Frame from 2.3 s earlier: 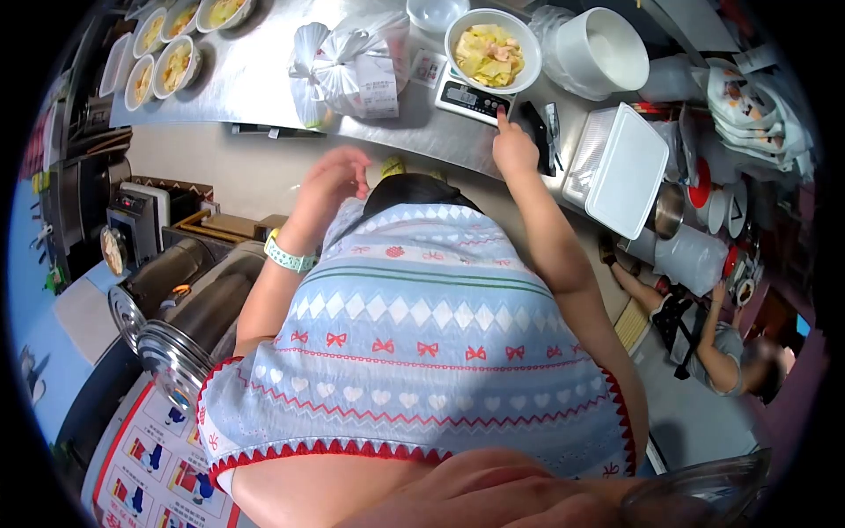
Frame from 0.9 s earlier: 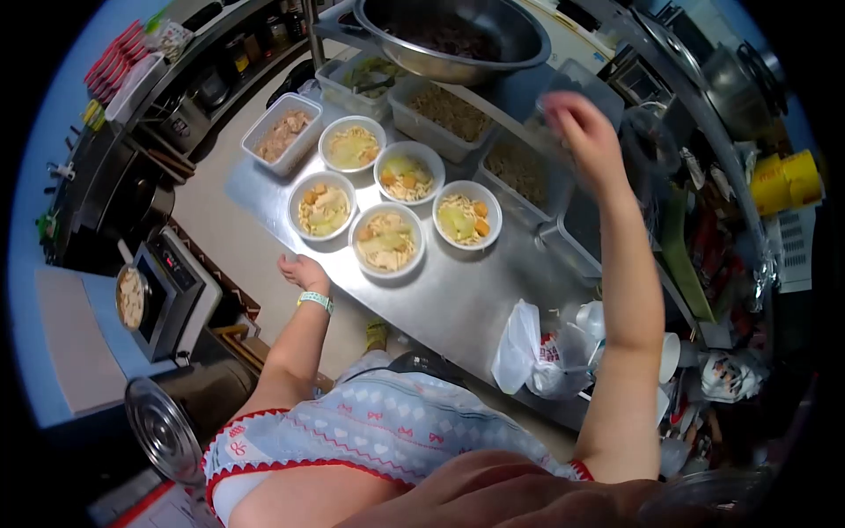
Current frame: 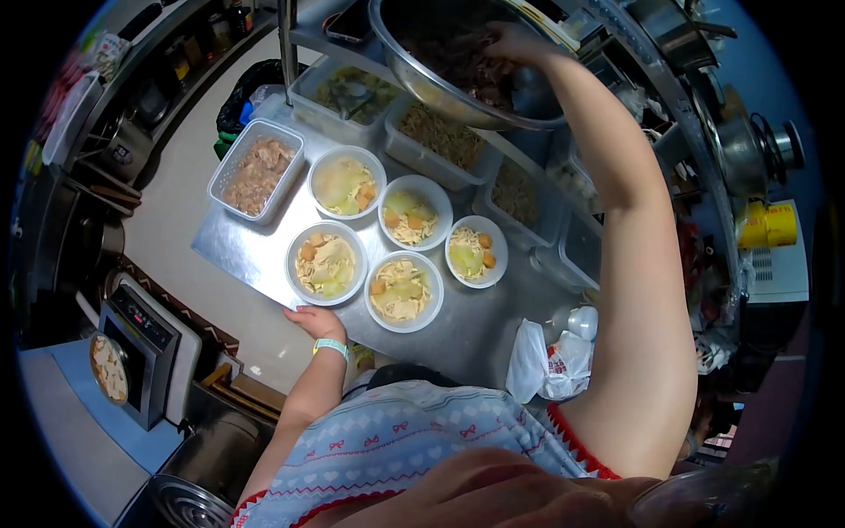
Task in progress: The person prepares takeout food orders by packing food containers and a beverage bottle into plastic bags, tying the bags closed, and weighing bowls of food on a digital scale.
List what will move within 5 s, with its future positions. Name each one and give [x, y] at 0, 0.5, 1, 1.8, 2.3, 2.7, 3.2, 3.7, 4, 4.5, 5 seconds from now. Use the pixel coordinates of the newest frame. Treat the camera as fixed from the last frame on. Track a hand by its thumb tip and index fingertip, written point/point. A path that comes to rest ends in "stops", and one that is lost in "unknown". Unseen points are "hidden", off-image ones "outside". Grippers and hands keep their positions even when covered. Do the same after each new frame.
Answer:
handful of sliced meat: [491, 61] [550, 65] [639, 284] [646, 377] [640, 386] [640, 386] [640, 386] [640, 386] [615, 367] [587, 348] [587, 348]
right hand: [484, 60]/[481, 36] [539, 50]/[532, 39] unknown

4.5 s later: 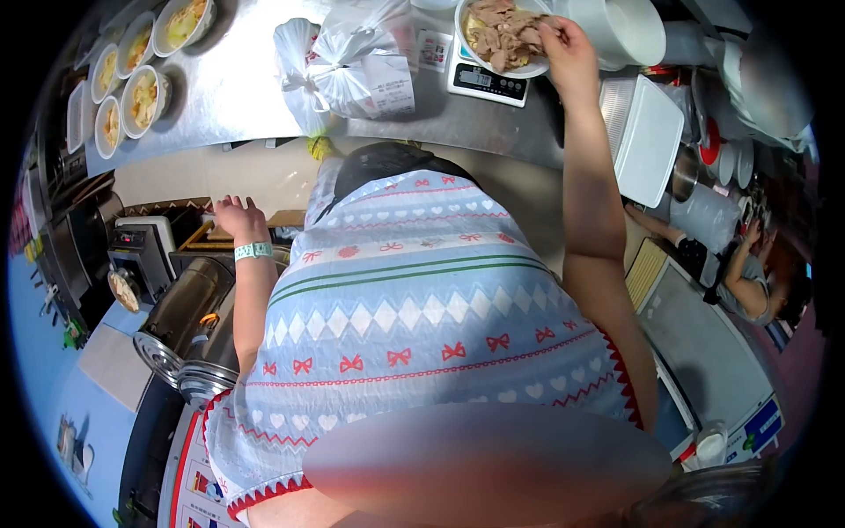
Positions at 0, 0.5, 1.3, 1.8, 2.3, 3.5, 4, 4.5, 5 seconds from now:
white plastic bowl of food: [504, 34] [504, 34] [504, 34] [504, 34] [504, 34] [504, 34] [504, 34] [434, 68] [267, 128]
handful of sliced meat: [503, 30] [503, 30] [503, 30] [503, 30] [503, 30] [503, 30] [503, 30] [179, 125] [152, 214]
right hand: [547, 28]/[545, 20] [535, 38]/[543, 31] outside outside unknown

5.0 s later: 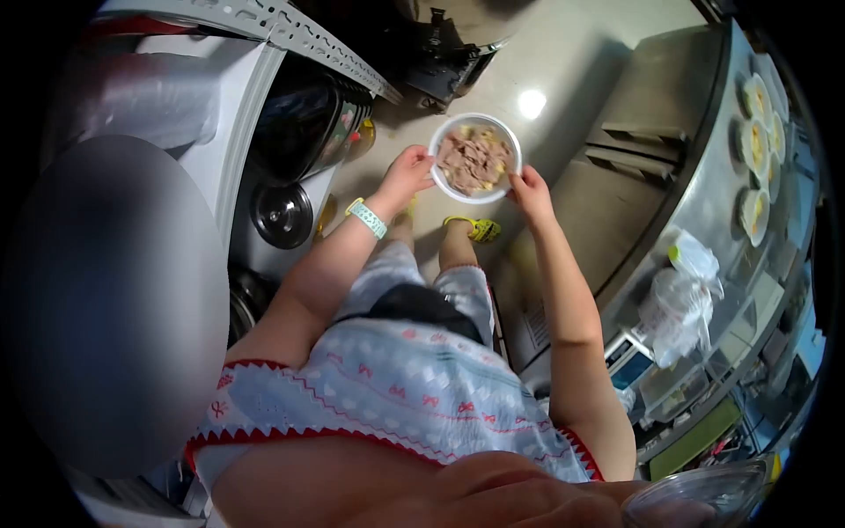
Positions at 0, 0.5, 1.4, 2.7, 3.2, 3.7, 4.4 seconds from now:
white plastic bowl of food: [475, 158] [434, 84] [432, 81] [432, 79] [428, 83] stops
handful of sliced meat: [474, 158] [434, 85] [431, 84] stops
left hand: [432, 156]/[434, 155] [410, 101]/[410, 99] [407, 96]/[408, 96] [408, 100]/[409, 99] [406, 104]/[406, 104] stops
right hand: [511, 172]/[508, 175] [475, 68]/[477, 80] [457, 113]/[455, 117] [445, 105]/[446, 107] [450, 102]/[448, 105] [455, 98]/[454, 99] [437, 109]/[436, 112]

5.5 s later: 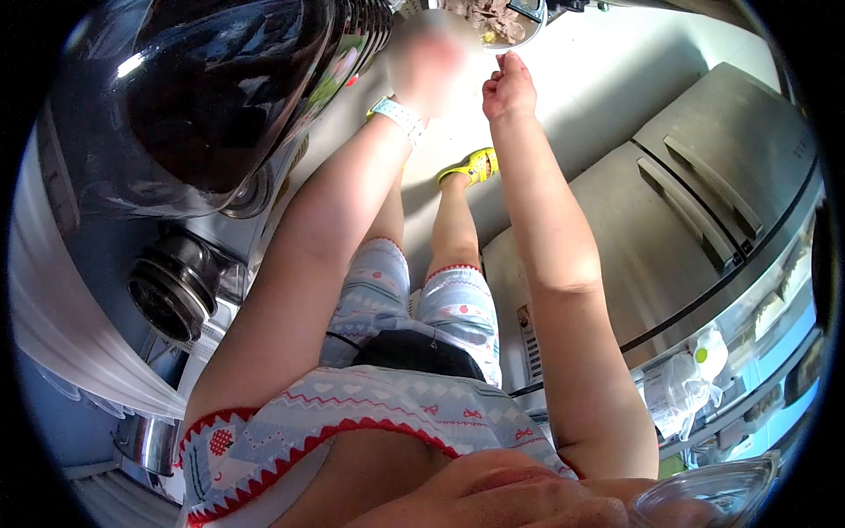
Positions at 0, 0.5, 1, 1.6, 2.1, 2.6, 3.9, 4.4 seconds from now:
white plastic bowl of food: [492, 15] [490, 12] [487, 13] [483, 15] [486, 17] [479, 15] [613, 388] [620, 390]
handful of sliced meat: [495, 18] [494, 16] [488, 17] [481, 16] [488, 17] [480, 15] [614, 388] [620, 390]
black dispenser tap handle: [526, 9] [526, 9] [526, 9] [525, 5] [551, 5] hidden hidden hidden
left hand: [450, 40]/[447, 36] [447, 39]/[443, 34] [445, 35]/[445, 34] [445, 35]/[445, 34] [439, 29]/[441, 25] [426, 11]/[424, 8] [614, 356]/[613, 346] [626, 369]/[625, 361]
right hand: [507, 55]/[504, 54] [510, 57]/[508, 58] [531, 71]/[521, 69] [543, 17]/[526, 20] [576, 18]/[565, 18] [531, 16]/[529, 17] [593, 391]/[594, 384] [600, 400]/[599, 392]

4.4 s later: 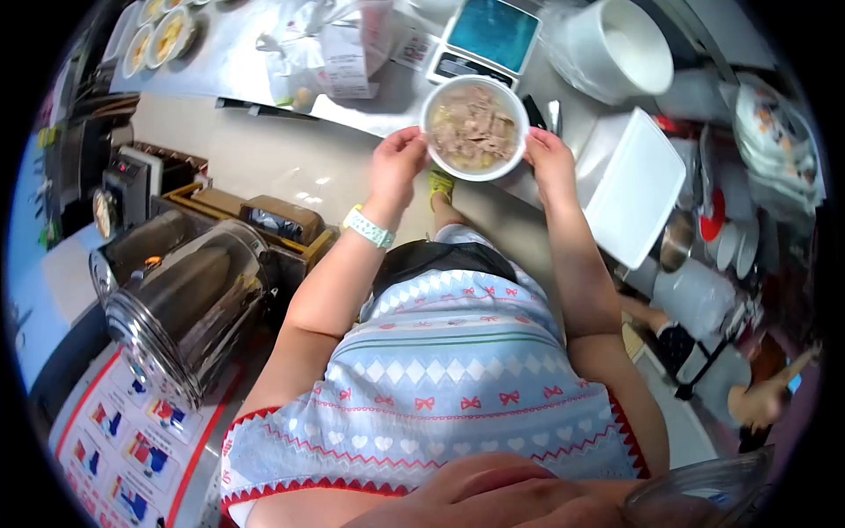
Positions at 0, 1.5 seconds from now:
white plastic bowl of food: [474, 128] [525, 113]
handful of sliced meat: [474, 128] [525, 113]
left hand: [426, 134]/[428, 129] outside
right hand: [529, 136]/[526, 130] [515, 313]/[523, 298]

